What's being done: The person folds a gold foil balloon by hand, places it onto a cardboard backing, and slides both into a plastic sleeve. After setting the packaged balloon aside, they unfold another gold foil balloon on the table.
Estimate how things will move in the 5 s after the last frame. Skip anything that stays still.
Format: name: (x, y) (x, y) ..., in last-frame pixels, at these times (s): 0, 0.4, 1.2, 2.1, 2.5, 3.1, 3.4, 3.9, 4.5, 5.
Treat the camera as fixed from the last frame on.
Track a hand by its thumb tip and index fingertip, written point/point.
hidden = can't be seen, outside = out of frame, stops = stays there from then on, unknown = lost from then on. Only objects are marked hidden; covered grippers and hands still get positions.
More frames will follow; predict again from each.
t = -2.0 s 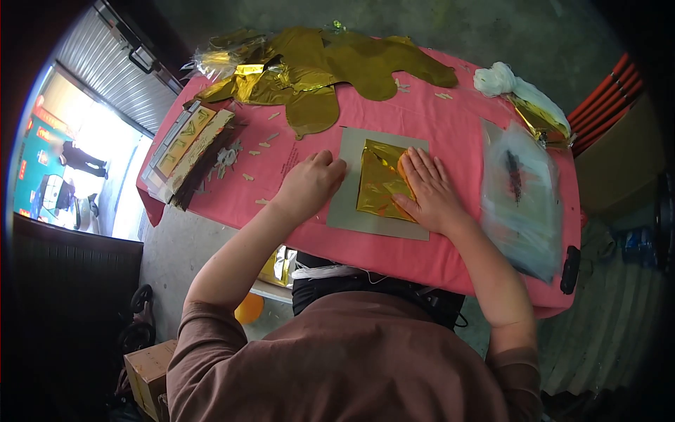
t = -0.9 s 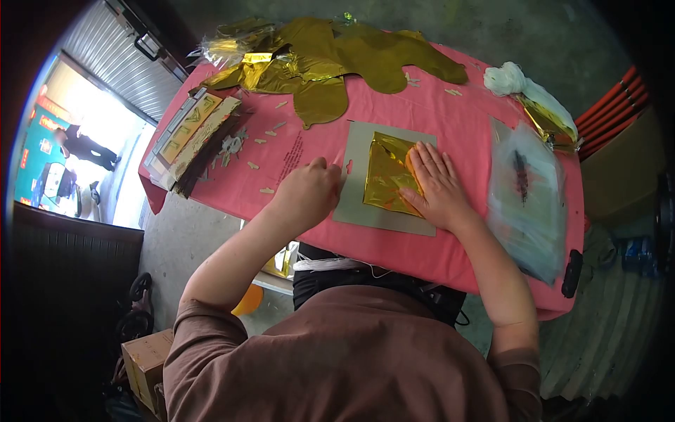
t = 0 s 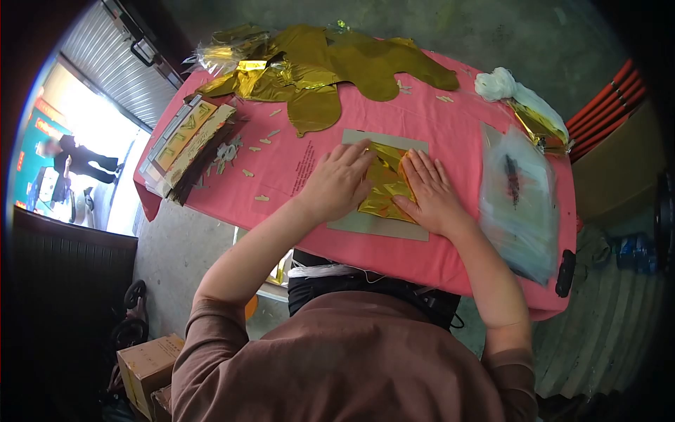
clear plastic sleeve with warning text: (343, 180) (346, 179) hidden (348, 178) (346, 178) (347, 179) (354, 181) (359, 179) (362, 181) (367, 182)
left hand: (364, 178)/(367, 152) (378, 199)/(380, 155) unknown
right hand: (397, 197)/(409, 157) (396, 209)/(403, 160) (410, 222)/(409, 156) (386, 201)/(396, 157) unknown

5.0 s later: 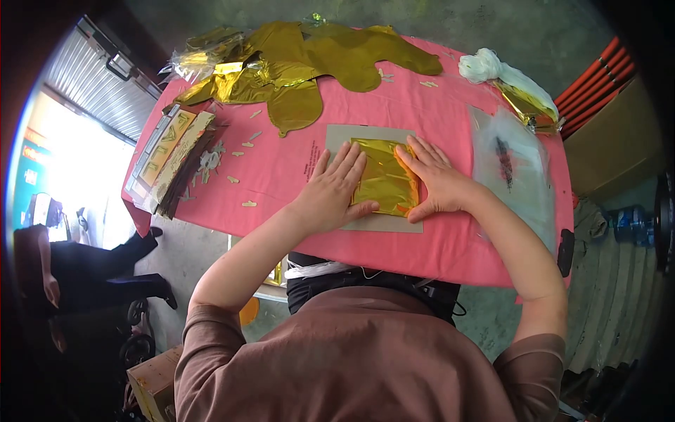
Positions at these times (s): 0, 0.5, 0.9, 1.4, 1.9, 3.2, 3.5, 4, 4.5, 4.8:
folded gold foil balloon on cardboard backing: (380, 178) (383, 179) (383, 179) (363, 170) (362, 178) (356, 168) (352, 166) (351, 160) (360, 154) (356, 156)
clear plastic sleeve with warning text: (355, 177) (360, 177) (363, 177) (356, 169) (358, 177) (355, 165) (351, 163) (351, 157) (360, 151) (356, 152)
right hand: (412, 221)/(400, 146) (420, 223)/(404, 147) (422, 224)/(408, 149) (396, 221)/(397, 145) (398, 231)/(405, 155) (406, 199)/(407, 179) (386, 199)/(391, 195) (393, 204)/(402, 203) (524, 176)/(525, 176) (519, 168)/(519, 166)

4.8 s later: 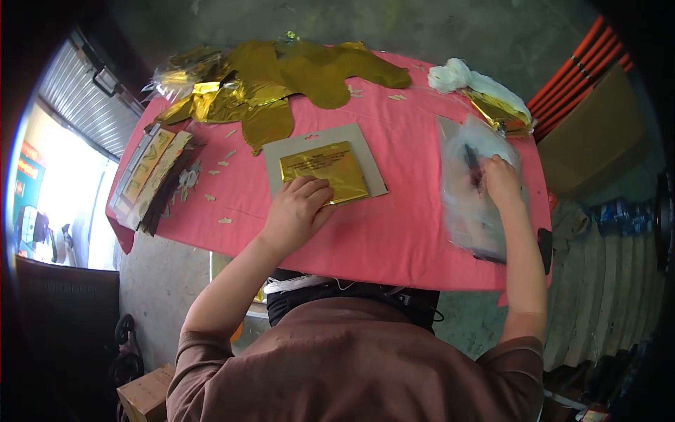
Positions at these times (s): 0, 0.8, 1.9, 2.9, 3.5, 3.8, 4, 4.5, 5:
thin plastic straw: (481, 181) (357, 210) (365, 179) hidden hidden hidden hidden hidden hidden
left hand: (331, 208)/(329, 194) (329, 197)/(326, 190) (327, 216)/(325, 200) (297, 201)/(303, 184) (300, 207)/(303, 184) stops
right hand: (490, 172)/(489, 171) (373, 230)/(375, 230) (379, 197)/(388, 197) (339, 227)/(338, 217) (318, 229)/(318, 226) (312, 232)/(312, 225) (308, 234)/(308, 228) (304, 232)/(303, 226) (309, 240)/(307, 232)

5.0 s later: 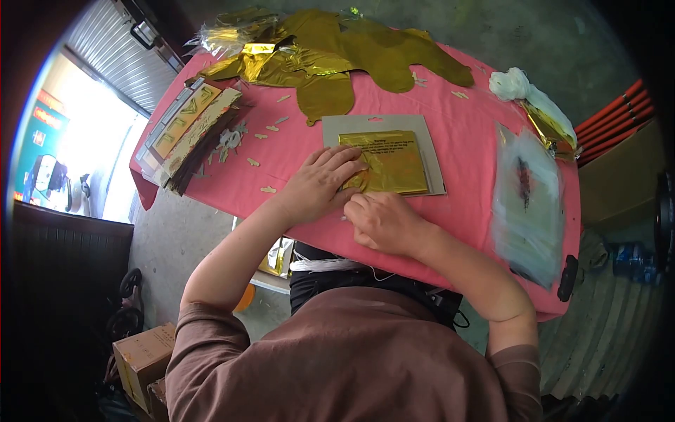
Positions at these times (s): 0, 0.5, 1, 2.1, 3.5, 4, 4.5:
folded gold foil balloon on cardboard backing: (383, 160) (386, 161) (388, 165) (380, 188) (345, 221) (248, 255) (274, 251)
clear plastic sleeve with warning text: (383, 158) (387, 158) (389, 162) (380, 184) (345, 214) (248, 254) (274, 251)
thin adhesive liner strip: (344, 217) (493, 223) (461, 263) (433, 254) hidden hidden hidden
left hand: (355, 190)/(362, 165) (356, 191)/(365, 166) (335, 231)/(345, 209) (335, 220)/(332, 217) (295, 258)/(298, 258) (238, 275)/(238, 277) (264, 268)/(263, 268)
right hand: (359, 225)/(360, 217) (550, 281)/(555, 277) (465, 264)/(483, 264) (431, 230)/(436, 229) (418, 235)/(429, 240) (420, 232)/(433, 240) (411, 219)/(419, 216)

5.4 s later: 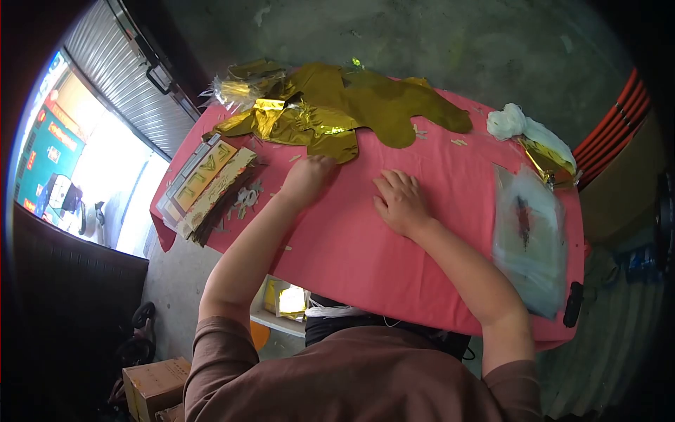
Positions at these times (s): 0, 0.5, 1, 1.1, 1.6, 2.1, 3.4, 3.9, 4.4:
gold foil letter A balloon: (322, 113) (320, 119) (286, 77) (278, 59) (253, 49) (338, 196) (370, 203) (376, 206) (381, 209)
gold foil letter F balloon: hidden hidden (353, 83) (353, 83) (353, 83) (353, 83) (353, 83) (354, 82) (377, 97)
left hand: (335, 172)/(330, 169) (321, 154)/(317, 158) (238, 26)/(232, 27) (228, 10)/(223, 15) outside (449, 290)/(456, 277) (310, 253)/(309, 247) (353, 116)/(356, 106) (414, 121)/(405, 116)
right hand: (377, 198)/(376, 180) (352, 180)/(352, 150) (335, 185)/(336, 159) unknown

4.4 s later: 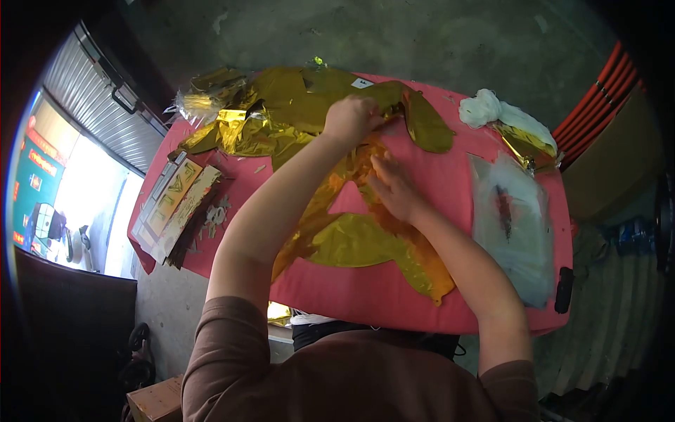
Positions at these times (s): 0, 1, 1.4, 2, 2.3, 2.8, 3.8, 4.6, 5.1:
gold foil letter F balloon: (332, 100) (318, 129) (167, 86) (196, 124) (195, 121) (254, 159) (321, 235) (332, 236) (319, 236)
gold foil letter L balloon: (420, 116) (392, 105) (460, 88) (422, 103) (425, 80) (427, 99) (414, 105) stops
left hand: (379, 118)/(369, 114) (268, 36)/(262, 41) (127, 84)/(117, 68) (190, 58)/(200, 48) (192, 61)/(202, 49) (280, 14)/(270, 6) (317, 228)/(315, 208) (311, 246)/(302, 212) (300, 250)/(297, 216)
right hand: (367, 178)/(374, 154) (396, 124)/(391, 122) (481, 107)/(476, 100) (450, 108)/(448, 104) (456, 71)/(446, 67) (415, 112)/(415, 112) (366, 158)/(345, 145) (342, 223)/(340, 185) (336, 210)/(336, 174)

